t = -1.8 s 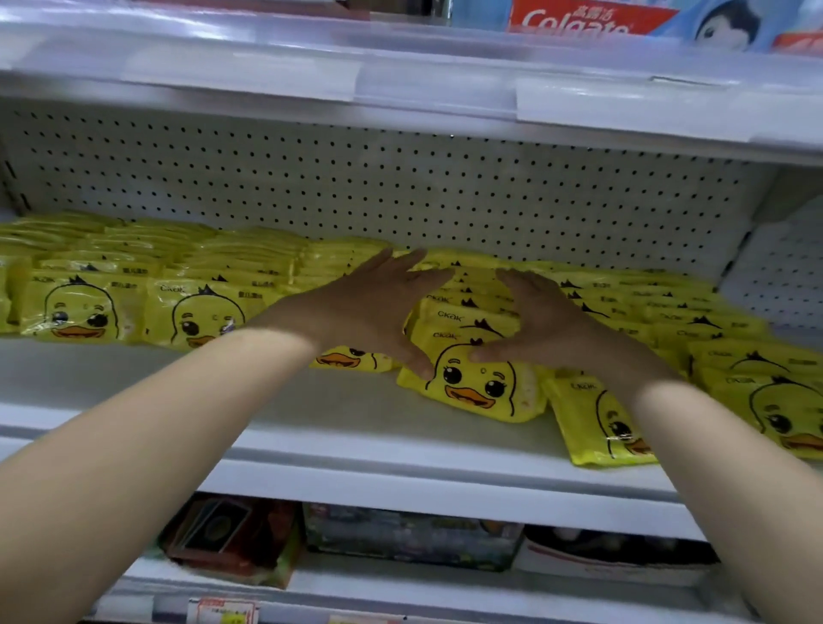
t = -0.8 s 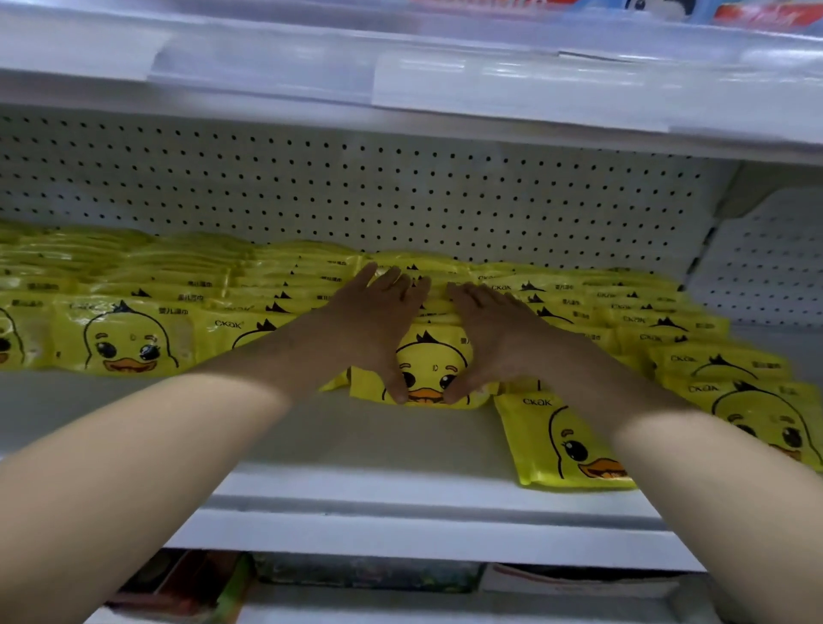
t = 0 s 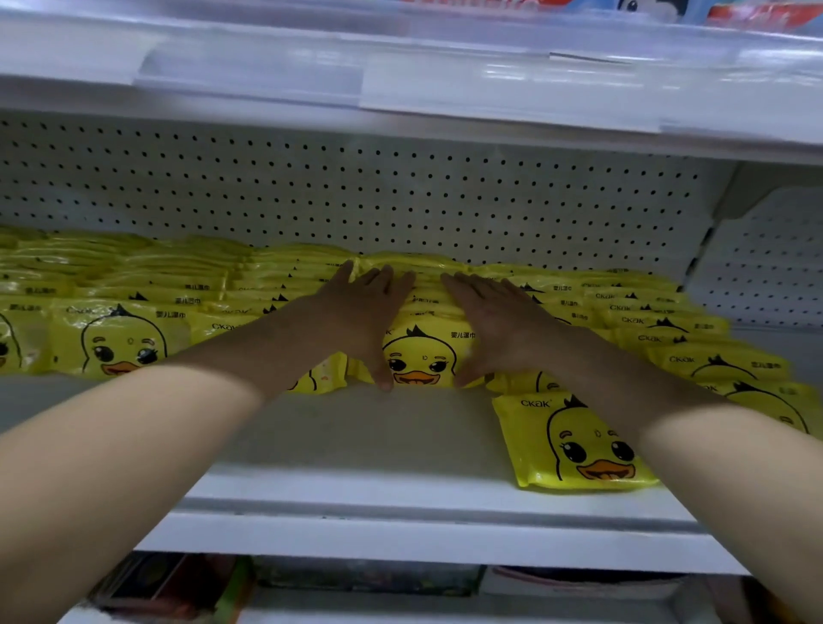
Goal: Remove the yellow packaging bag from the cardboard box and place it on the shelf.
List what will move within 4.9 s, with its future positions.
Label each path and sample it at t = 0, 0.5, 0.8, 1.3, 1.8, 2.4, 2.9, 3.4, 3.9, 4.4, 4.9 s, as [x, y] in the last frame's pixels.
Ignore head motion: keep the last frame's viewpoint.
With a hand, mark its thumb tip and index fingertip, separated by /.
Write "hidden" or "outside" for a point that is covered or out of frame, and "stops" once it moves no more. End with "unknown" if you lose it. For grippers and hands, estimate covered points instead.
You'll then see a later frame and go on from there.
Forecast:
left hand: [387, 390]/[409, 268] [395, 387]/[412, 263] [408, 375]/[419, 265] [390, 385]/[409, 258] [388, 381]/[410, 261] [430, 341]/[421, 304] [429, 332]/[424, 317] [410, 308]/[412, 291] [401, 292]/[402, 285] [392, 292]/[394, 288] [393, 296]/[395, 294]
right hand: [451, 387]/[444, 271] [436, 385]/[442, 264] [428, 374]/[436, 262] [431, 382]/[434, 265] [433, 381]/[436, 268] [467, 332]/[467, 308] [450, 329]/[454, 319] [453, 308]/[456, 296] [452, 297]/[455, 289] [454, 289]/[454, 287] [450, 298]/[453, 294]

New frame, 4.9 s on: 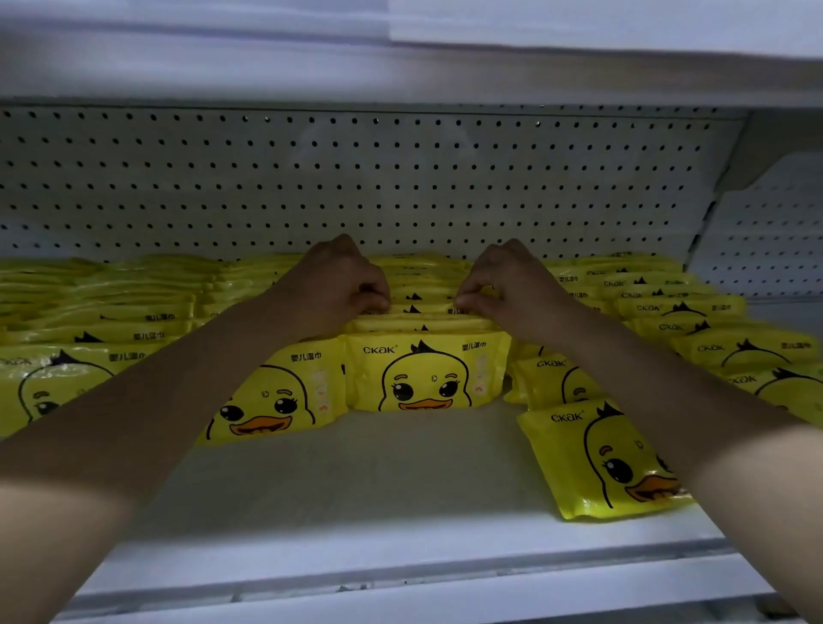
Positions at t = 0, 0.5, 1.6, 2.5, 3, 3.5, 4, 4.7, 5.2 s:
left hand: [389, 306]/[391, 303] [385, 295]/[388, 285] [386, 281]/[389, 279] [395, 276]/[393, 269] [385, 273]/[386, 268] [381, 275]/[380, 272] [381, 277]/[379, 273] [389, 270]/[395, 259] [395, 262]/[399, 245]
right hand: [453, 301]/[455, 297] [441, 286]/[442, 280] [441, 277]/[443, 276] [425, 274]/[431, 267] [434, 275]/[435, 270] [438, 273]/[438, 266] [438, 274]/[443, 276] [413, 265]/[416, 262] [428, 261]/[426, 235]

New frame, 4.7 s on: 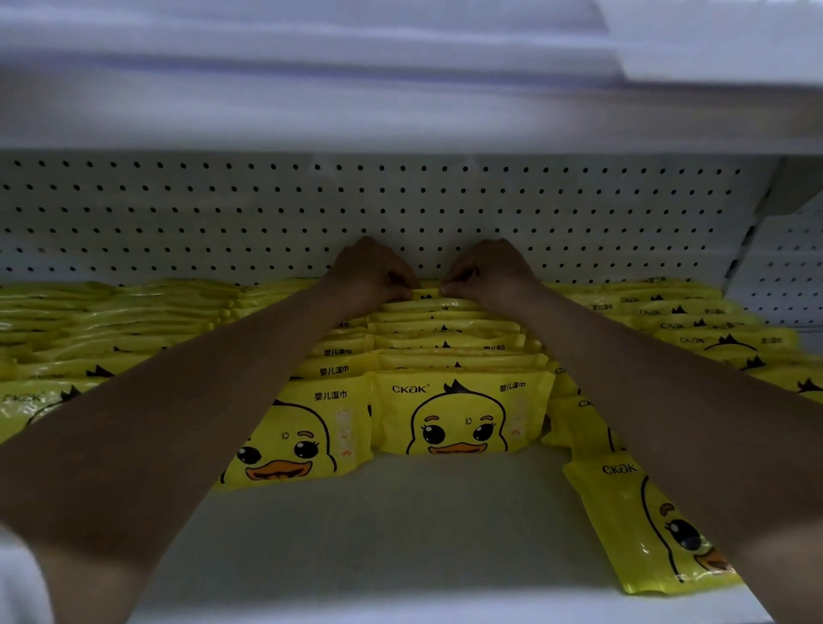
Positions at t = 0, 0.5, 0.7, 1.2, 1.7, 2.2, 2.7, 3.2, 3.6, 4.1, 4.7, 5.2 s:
row of yellow duck wet wipe packs: [617, 466] [617, 466] [617, 466] [642, 449] [620, 401] [598, 377] [561, 354] [552, 358] [558, 358] [580, 363] stops
left hand: [413, 297]/[419, 284] [420, 289]/[423, 270] [452, 285]/[444, 261] [704, 561]/[589, 405] [647, 496]/[611, 358] [634, 455]/[591, 305] [592, 419]/[549, 292] [558, 417]/[554, 285] [561, 417]/[553, 288] [587, 396]/[587, 301] [600, 386]/[581, 339] [597, 393]/[558, 342]
right hand: [438, 291]/[441, 288] [454, 288]/[452, 260] [480, 295]/[473, 259] [705, 471]/[641, 376] [704, 480]/[668, 372] [653, 439]/[624, 302] [602, 418]/[586, 287] [596, 408]/[572, 282] [617, 417]/[579, 284] [630, 379]/[619, 291] [614, 393]/[631, 337] [614, 392]/[639, 352]

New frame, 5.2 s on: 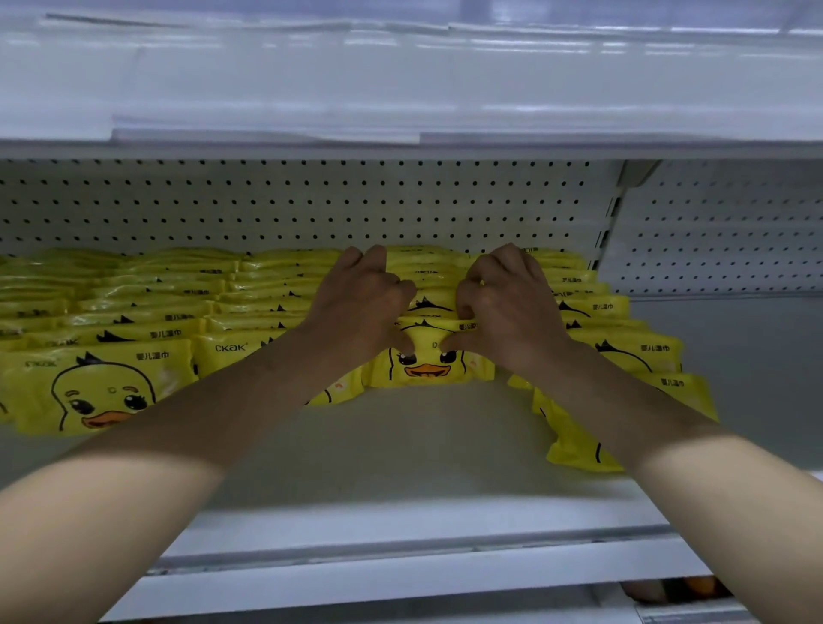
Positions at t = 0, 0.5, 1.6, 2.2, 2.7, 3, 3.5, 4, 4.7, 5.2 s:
row of yellow duck wet wipe packs: [430, 331] [429, 330] [430, 329] [430, 329] [430, 328] [429, 327] [428, 327] [426, 327] [429, 329] [448, 327]
left hand: [420, 354]/[396, 308] [424, 344]/[417, 290] [424, 353]/[390, 295] [424, 356]/[415, 275] [424, 356]/[404, 288] [423, 355]/[399, 282] [417, 348]/[393, 262] [407, 355]/[407, 244] [401, 380]/[433, 263] [422, 389]/[439, 252]
right hand: [442, 354]/[469, 317] [436, 334]/[441, 288] [438, 351]/[465, 289] [442, 350]/[436, 272] [443, 350]/[442, 282] [440, 353]/[447, 282] [439, 357]/[446, 262] [440, 362]/[433, 243] [441, 376]/[436, 251] [499, 373]/[493, 236]

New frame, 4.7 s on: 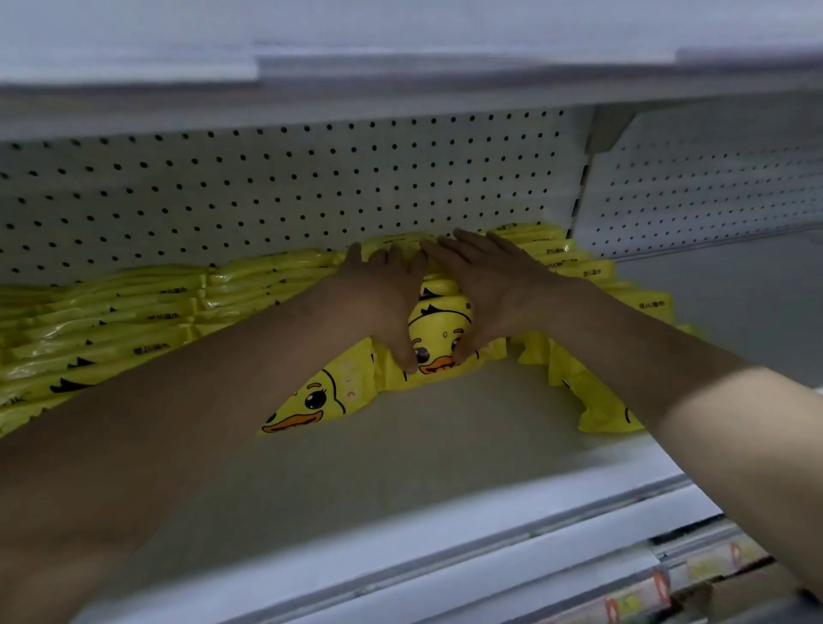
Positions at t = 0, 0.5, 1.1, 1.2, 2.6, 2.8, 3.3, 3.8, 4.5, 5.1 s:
row of yellow duck wet wipe packs: [437, 319] [468, 313] stops
row of yellow duck wet wipe packs: [592, 383] [592, 383] [616, 338] [601, 324] [543, 289] [540, 287] [535, 285] [568, 291] [582, 290] [570, 291]
left hand: [414, 377]/[424, 250] [437, 382]/[435, 238] [618, 417]/[584, 283] [597, 388]/[576, 267] [543, 341]/[510, 238] [541, 336]/[507, 237] [537, 334]/[509, 237] [547, 356]/[502, 235] [563, 293]/[547, 277] [547, 307]/[540, 291]
right hand: [454, 365]/[427, 237] [516, 353]/[492, 214] [677, 405]/[598, 283] [646, 380]/[590, 270] [573, 329]/[546, 226] [568, 327]/[540, 225] [563, 327]/[541, 235] [611, 327]/[626, 224] [622, 277]/[617, 264] [595, 305]/[607, 284]

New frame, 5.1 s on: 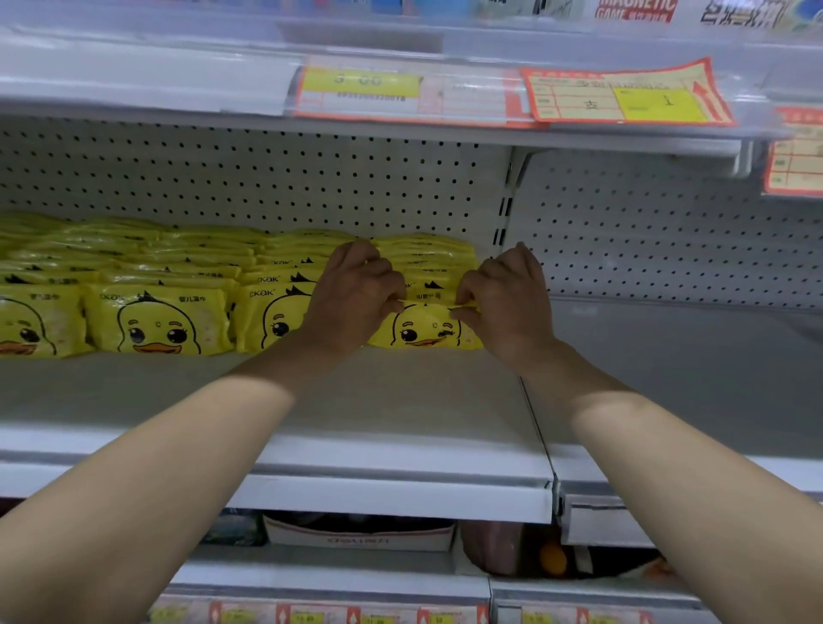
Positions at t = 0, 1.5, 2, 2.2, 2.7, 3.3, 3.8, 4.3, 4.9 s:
left hand: [400, 312]/[394, 296] [387, 295]/[386, 290] [408, 278]/[409, 270] [409, 281]/[411, 267] [404, 280]/[397, 275] [410, 268]/[408, 260] [406, 251]/[405, 246] stops
right hand: [452, 321]/[466, 305] [457, 303]/[458, 295] [454, 278]/[454, 270] [451, 280]/[455, 267] [450, 280]/[457, 275] [441, 264]/[444, 259] [444, 254]/[448, 248] [449, 245]/[452, 246] [440, 247]/[444, 251]

